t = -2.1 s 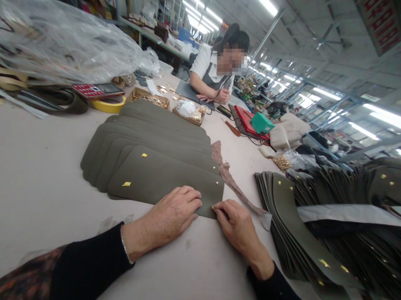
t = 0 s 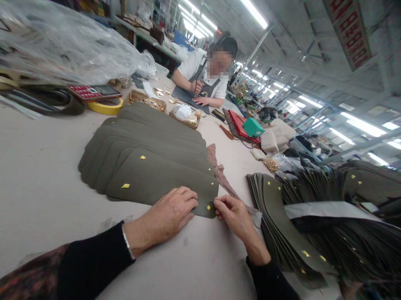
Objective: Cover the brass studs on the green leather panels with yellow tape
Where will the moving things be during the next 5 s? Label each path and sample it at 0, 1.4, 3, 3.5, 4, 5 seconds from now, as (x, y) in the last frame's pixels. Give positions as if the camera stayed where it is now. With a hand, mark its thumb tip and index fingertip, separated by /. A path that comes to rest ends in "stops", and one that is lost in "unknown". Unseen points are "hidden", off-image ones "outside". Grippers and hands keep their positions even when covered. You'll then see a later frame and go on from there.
yellow tape roll: hidden hidden outside (182, 260) (176, 256) (178, 205)
left hand: (193, 214)/(196, 211) (61, 144)/(47, 125) outside (183, 283)/(178, 289) (184, 272)/(178, 276) (189, 225)/(190, 228)
right hand: (215, 201)/(212, 205) (217, 158)/(217, 151) unknown

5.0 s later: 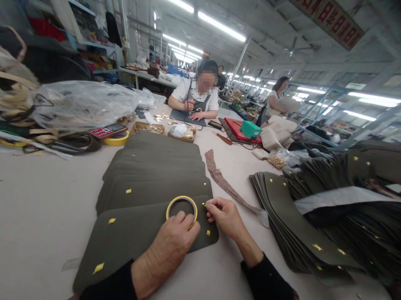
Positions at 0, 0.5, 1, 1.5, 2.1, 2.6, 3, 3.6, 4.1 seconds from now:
yellow tape roll: (182, 212) (183, 212) (184, 210) (186, 209) (180, 221) (181, 213) (182, 207) stops
right hand: (207, 203)/(206, 208) (205, 203)/(202, 204) (202, 210)/(205, 212) (205, 202)/(201, 208) (203, 234)/(195, 233) (204, 227)/(201, 230) (211, 207)/(211, 213) (209, 206)/(208, 199) (210, 210)/(207, 213)

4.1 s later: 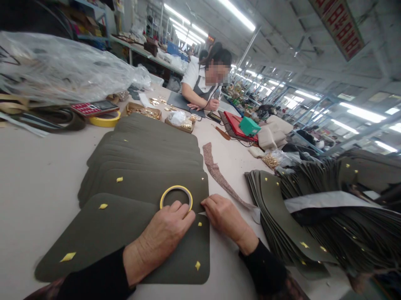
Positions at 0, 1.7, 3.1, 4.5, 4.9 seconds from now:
right hand: (206, 205)/(202, 207) (197, 215)/(194, 219) (206, 209)/(201, 210) (200, 221)/(195, 223) (202, 204)/(202, 207)

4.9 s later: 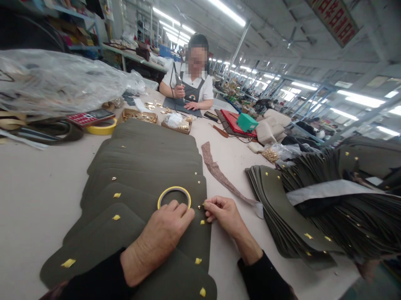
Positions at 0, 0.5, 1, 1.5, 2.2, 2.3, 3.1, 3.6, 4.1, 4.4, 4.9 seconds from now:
left hand: (187, 219)/(188, 222) (185, 223)/(186, 225) (183, 219)/(185, 223) (185, 214)/(197, 206) (191, 220)/(198, 215) (191, 218)/(194, 220) (186, 217)/(186, 218) (182, 216)/(185, 219) (182, 214)/(186, 217) (182, 209)/(193, 203) (187, 213)/(195, 197)
right hand: (204, 203)/(204, 206) (201, 206)/(198, 212) (201, 210)/(198, 214) (201, 216)/(198, 222) (204, 219)/(198, 223) (204, 220)/(197, 223) (202, 200)/(199, 203) (205, 201)/(201, 202) (199, 202)/(198, 206) (200, 208)/(195, 208) (199, 211)/(191, 215)

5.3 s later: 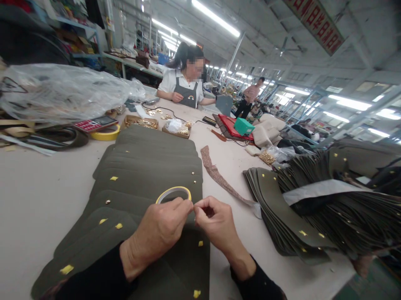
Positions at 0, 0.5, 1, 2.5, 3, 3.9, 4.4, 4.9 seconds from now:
left hand: (187, 210)/(188, 217) (180, 208)/(181, 211) (181, 206)/(182, 211) (185, 208)/(193, 193) (186, 208)/(186, 215) (183, 212)/(183, 215) stops
right hand: (197, 208)/(194, 212) (197, 204)/(198, 208) (196, 204)/(194, 202) (194, 205)/(187, 208) (194, 200)/(195, 203) (196, 195)/(196, 198) (198, 193)/(198, 187) (195, 194)/(193, 196)

